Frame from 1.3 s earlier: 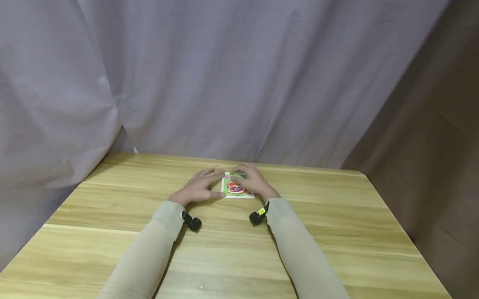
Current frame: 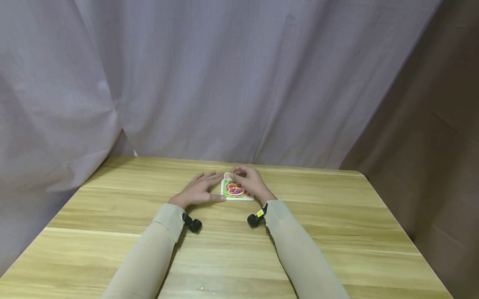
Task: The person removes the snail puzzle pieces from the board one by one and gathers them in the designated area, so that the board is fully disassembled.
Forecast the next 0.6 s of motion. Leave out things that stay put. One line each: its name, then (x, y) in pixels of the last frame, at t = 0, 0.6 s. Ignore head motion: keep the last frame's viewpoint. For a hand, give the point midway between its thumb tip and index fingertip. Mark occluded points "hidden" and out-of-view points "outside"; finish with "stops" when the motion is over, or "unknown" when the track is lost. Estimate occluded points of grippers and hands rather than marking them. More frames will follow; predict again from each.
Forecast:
pink and green corner puzzle piece: (228, 177) (243, 175)
right hand: (239, 174) (253, 170)

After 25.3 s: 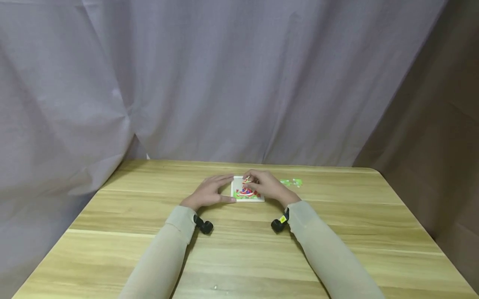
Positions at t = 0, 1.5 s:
red snail shell center puzzle piece: (248, 182) (283, 191)
right hand: (251, 183) (287, 182)

